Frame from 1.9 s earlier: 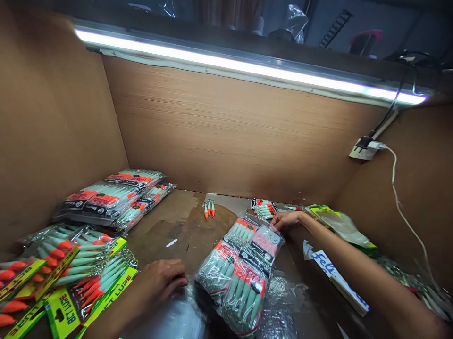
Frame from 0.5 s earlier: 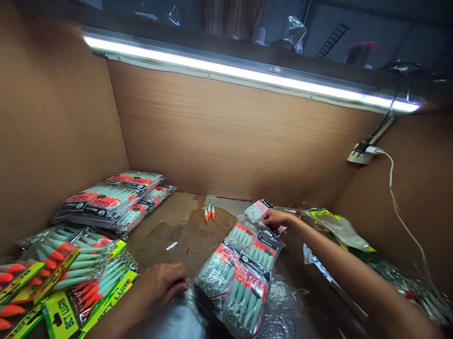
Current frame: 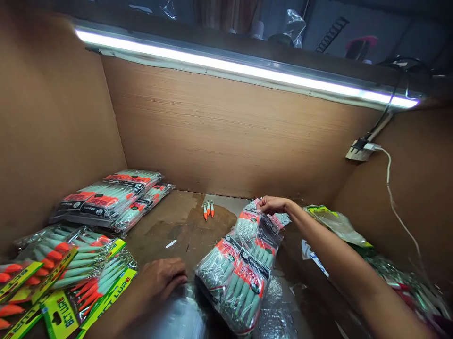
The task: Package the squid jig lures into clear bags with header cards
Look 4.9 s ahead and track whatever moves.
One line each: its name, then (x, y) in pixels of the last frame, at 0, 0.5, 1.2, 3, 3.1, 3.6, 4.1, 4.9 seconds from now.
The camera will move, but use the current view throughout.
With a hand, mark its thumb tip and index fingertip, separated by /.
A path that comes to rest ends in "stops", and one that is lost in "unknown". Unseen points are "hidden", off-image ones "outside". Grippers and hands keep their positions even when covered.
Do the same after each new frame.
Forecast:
large clear bag of lure packets: (239, 268) (242, 274) hidden (259, 243) (255, 212) (251, 181) (255, 177) (248, 214)
small lure packet with pink back: (276, 218) hidden hidden (287, 225) stops
left hand: (187, 275)/(181, 284) (184, 276)/(180, 286) (184, 276)/(180, 286) (232, 221)/(217, 238) (235, 166)/(223, 181) (233, 141)/(224, 151) (238, 145)/(229, 156) (239, 168)/(231, 179)
right hand: (258, 213)/(263, 214) (269, 225)/(274, 223) unknown

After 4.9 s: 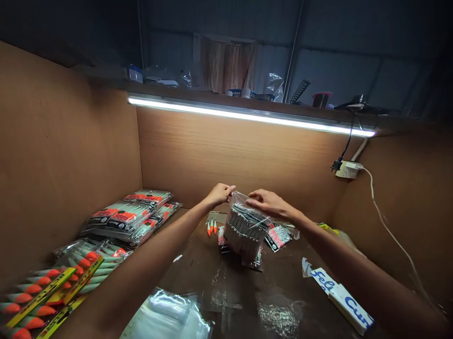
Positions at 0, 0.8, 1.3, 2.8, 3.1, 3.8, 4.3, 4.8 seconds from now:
large clear bag of lure packets: (246, 227) (259, 192) (263, 205) (264, 281) (249, 282) (256, 281) stops
left hand: (238, 187)/(231, 196) (235, 222)/(238, 227) (241, 226)/(242, 224) (235, 273)/(244, 273) (223, 291)/(217, 293) (232, 270)/(218, 291) (231, 275)/(228, 284) (245, 280)/(234, 295)
right hand: (251, 202)/(250, 196) (266, 165)/(269, 168) (269, 170)/(271, 173) (296, 276)/(296, 285) (298, 327)/(303, 338) (302, 320)/outside stops

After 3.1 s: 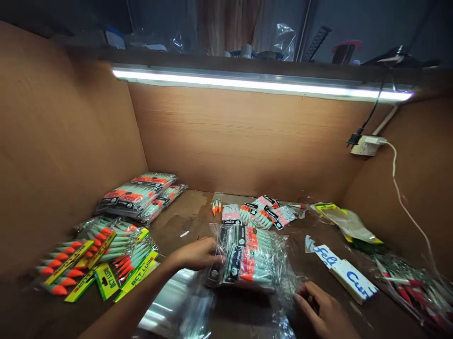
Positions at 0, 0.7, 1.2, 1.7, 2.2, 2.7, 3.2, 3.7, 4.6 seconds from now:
large clear bag of lure packets: (249, 257) (256, 256) (253, 257) (255, 257) (254, 257) (254, 259) (254, 267) (244, 268) (242, 265)
left hand: (224, 264)/(218, 265) (232, 246)/(220, 263) (231, 251)/(229, 258) (245, 255)/(235, 267) (245, 260)/(235, 266) (223, 256)/(215, 259) (231, 261)/(220, 270) (222, 243)/(221, 244) (230, 237)/(223, 246)
right hand: (295, 296)/(300, 305) (300, 291)/(309, 313) (300, 293)/(310, 313) (301, 292)/(309, 312) (302, 292)/(308, 311) (310, 288)/(311, 302) (301, 298)/(305, 320) (302, 291)/(294, 286) (268, 234)/(270, 239)

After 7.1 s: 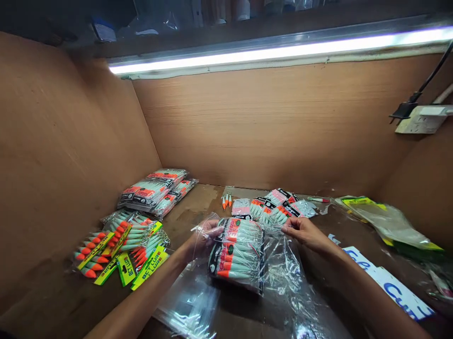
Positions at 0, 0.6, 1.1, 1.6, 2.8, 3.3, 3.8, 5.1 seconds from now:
large clear bag of lure packets: (244, 254) (240, 223) (246, 184) (251, 167) (283, 171) (270, 153) (210, 212) (177, 246)
large clear bag of lure packets: (152, 188) (152, 188) (152, 188) (152, 188) (152, 188) (152, 188) (152, 188) (144, 183)
left hand: (225, 229)/(228, 232) (209, 237)/(209, 245) (198, 232)/(204, 235) (200, 234)/(205, 236) (215, 274)/(224, 241) (238, 257)/(243, 222) (181, 205)/(187, 195) (129, 130)/(125, 134)
right hand: (282, 225)/(287, 231) (253, 188)/(263, 201) (250, 147)/(259, 155) (251, 123)/(259, 140) (287, 113)/(290, 129) (289, 138)/(277, 143) (197, 255)/(192, 255) (195, 202)/(191, 191)

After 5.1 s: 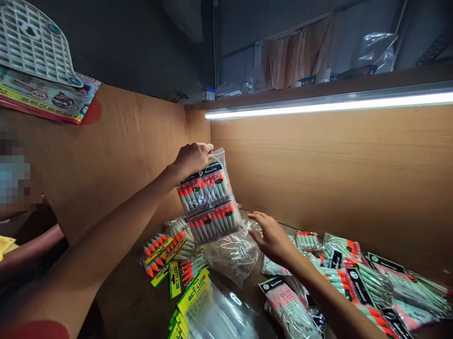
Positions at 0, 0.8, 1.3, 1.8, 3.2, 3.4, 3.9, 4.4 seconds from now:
large clear bag of lure packets: (208, 200) (235, 232) (232, 239) (232, 239) (222, 235) (224, 232) (252, 222) (286, 227)
left hand: (213, 157)/(209, 159) (245, 196)/(238, 200) (244, 206)/(235, 210) (241, 207)/(235, 212) (221, 191)/(227, 191) (221, 190)/(222, 185) (224, 259)/(220, 266) (252, 246)/(244, 254)
right hand: (251, 231)/(248, 217) (257, 209)/(251, 213) (230, 216)/(236, 215) (238, 212)/(237, 223) (233, 235)/(232, 219) (231, 212)/(235, 215) (257, 174)/(259, 182) (304, 182)/(311, 192)

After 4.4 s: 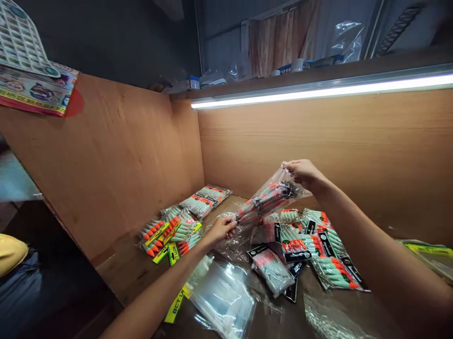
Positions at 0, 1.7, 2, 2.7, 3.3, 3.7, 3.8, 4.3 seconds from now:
large clear bag of lure packets: (265, 201) (291, 185) (291, 186) (290, 176) (300, 186) (300, 181) (297, 174) (282, 172)
left hand: (239, 221)/(234, 229) (275, 145)/(267, 148) (274, 146)/(267, 149) (270, 143)/(264, 146) (276, 149)/(269, 152) (273, 146)/(267, 148) (273, 144)/(267, 147) (271, 138)/(264, 147)
right hand: (282, 164)/(288, 172) (327, 148)/(332, 153) (325, 147)/(333, 150) (321, 140)/(328, 142) (328, 142)/(337, 146) (328, 137)/(335, 142) (326, 135)/(333, 140) (313, 126)/(314, 134)

